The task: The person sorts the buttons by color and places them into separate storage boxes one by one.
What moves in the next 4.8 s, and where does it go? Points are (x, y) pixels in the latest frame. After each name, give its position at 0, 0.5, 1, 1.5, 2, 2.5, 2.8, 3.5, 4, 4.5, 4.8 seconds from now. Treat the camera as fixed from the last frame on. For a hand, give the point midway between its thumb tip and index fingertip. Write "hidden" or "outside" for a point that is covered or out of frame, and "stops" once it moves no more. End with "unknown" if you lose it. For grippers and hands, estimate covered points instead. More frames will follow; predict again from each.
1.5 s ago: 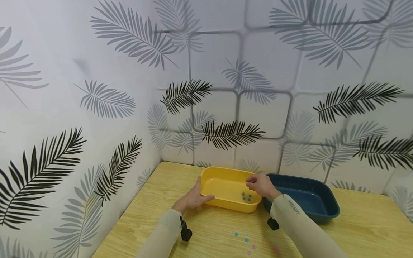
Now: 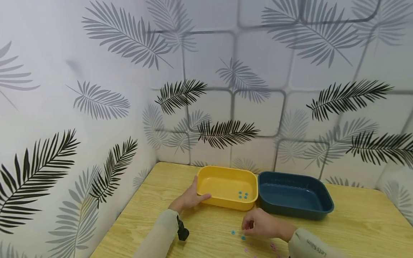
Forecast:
small blue button: (243, 238) (243, 238) (243, 238) (243, 238) (243, 237) (244, 235) (244, 230) (246, 208) (246, 197) (244, 193) (242, 192)
right hand: (241, 223) (241, 231) (240, 232) (241, 229) (241, 228) (243, 227) (244, 221) (243, 202) (244, 189) (242, 188) (241, 187)

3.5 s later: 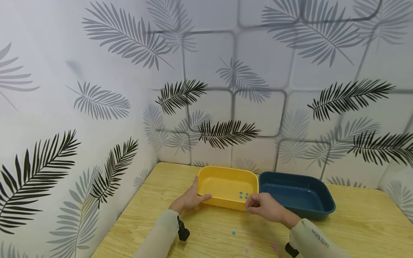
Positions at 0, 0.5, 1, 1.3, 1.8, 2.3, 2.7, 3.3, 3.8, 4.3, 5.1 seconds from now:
small blue button: (247, 209) (246, 197) (245, 194) (243, 192) (241, 191) (240, 190) (239, 188) (238, 187) (234, 198) stops
right hand: (244, 203) (244, 190) (242, 188) (241, 187) (239, 186) (238, 184) (237, 183) (236, 181) (237, 181) (238, 187) (235, 217)

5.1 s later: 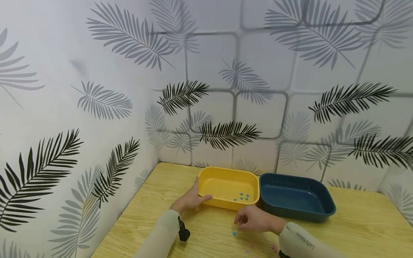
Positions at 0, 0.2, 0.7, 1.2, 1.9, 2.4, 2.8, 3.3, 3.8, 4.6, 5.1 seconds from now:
small blue button: (234, 234) (234, 234) (234, 234) (234, 234) (234, 233) (235, 233) (235, 232) (237, 225) (239, 215) (240, 200) (240, 195)
right hand: (235, 218) (234, 223) (232, 226) (232, 226) (232, 226) (232, 226) (234, 224) (236, 218) (238, 209) (238, 194) (238, 190)

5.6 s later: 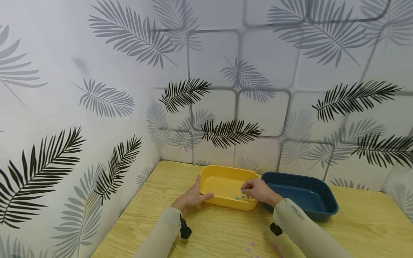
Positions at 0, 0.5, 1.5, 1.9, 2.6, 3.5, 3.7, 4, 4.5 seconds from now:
right hand: (240, 185) (239, 182) (238, 180) (241, 180) (250, 190) (296, 191) (306, 191) (312, 193) (313, 194)

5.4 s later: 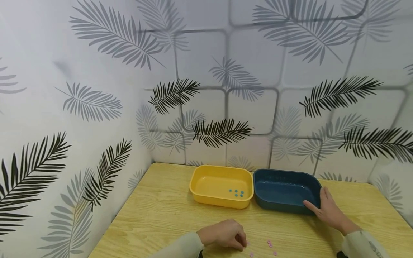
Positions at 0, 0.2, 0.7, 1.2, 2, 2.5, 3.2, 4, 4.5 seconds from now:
small pink button: (244, 248) (244, 248) (245, 247) (244, 233) (247, 187) (254, 183) (260, 183) (268, 192) (274, 198)
left hand: (243, 239) (242, 239) (242, 239) (243, 226) (246, 183) (253, 179) (258, 179) stops

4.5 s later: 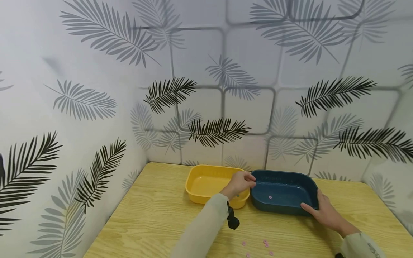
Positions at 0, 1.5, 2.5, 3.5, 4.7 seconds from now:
small pink button: (244, 243) (246, 241) (247, 242) (246, 241) (255, 213)
left hand: (253, 179) (244, 232) (246, 234) (244, 233) (253, 207)

